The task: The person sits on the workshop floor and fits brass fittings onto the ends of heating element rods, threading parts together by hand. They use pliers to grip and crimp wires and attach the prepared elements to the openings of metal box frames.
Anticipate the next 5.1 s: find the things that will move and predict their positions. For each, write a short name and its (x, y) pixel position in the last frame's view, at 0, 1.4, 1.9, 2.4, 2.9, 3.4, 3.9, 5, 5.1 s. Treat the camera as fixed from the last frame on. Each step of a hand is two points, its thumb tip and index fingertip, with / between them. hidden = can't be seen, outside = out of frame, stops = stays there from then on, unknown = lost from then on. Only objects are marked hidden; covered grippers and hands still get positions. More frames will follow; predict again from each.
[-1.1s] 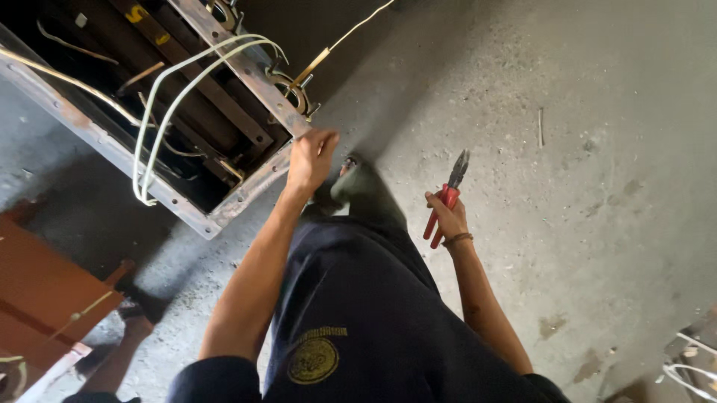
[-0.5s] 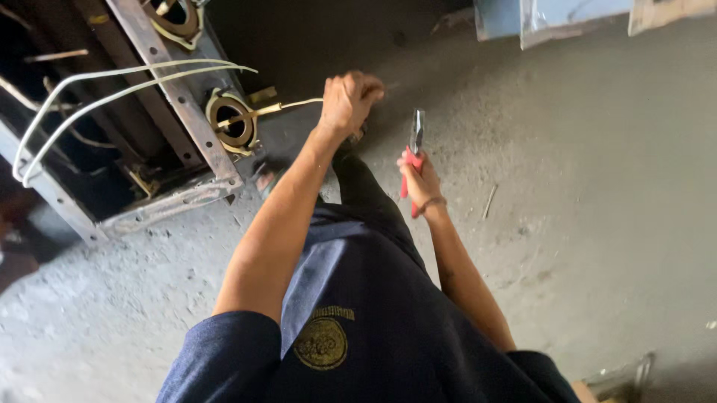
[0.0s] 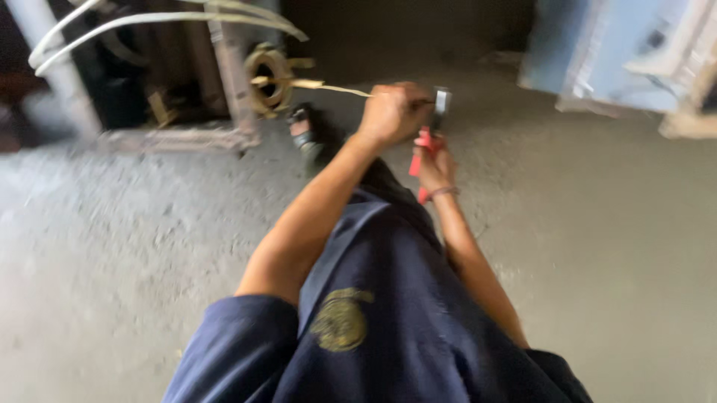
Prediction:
red-handled pliers: (429, 139) (500, 110) (492, 60) (472, 43) outside (490, 24) (473, 4) (500, 65) (503, 86)
thin paper-wrapped lead wire with sleeve: (343, 90) (363, 86) stops
left hand: (426, 108)/(426, 102) outside outside outside outside outside outside outside outside
right hand: (413, 138)/(420, 129) (487, 99)/(485, 100) (469, 59)/(471, 61) (457, 43)/(454, 44) outside/(466, 4) (461, 23)/(463, 29) (459, 5)/(466, 5) (485, 52)/(489, 49) (489, 71)/(490, 77)

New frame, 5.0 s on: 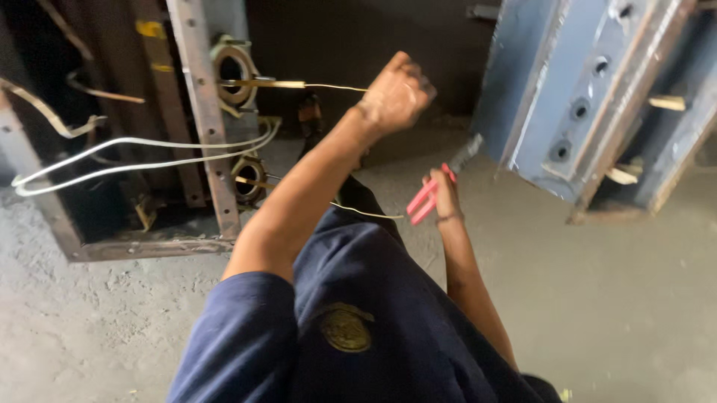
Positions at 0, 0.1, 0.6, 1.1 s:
red-handled pliers: (445, 176) (447, 189) (453, 185) (449, 192)
sleeved lead wire with bare silver tip: (332, 86) (335, 85) (346, 65) (330, 78)
left hand: (425, 88)/(428, 101) (396, 53)/(393, 56) (486, 62)/(465, 57) outside
right hand: (433, 165)/(436, 160) (437, 176)/(438, 179) stops

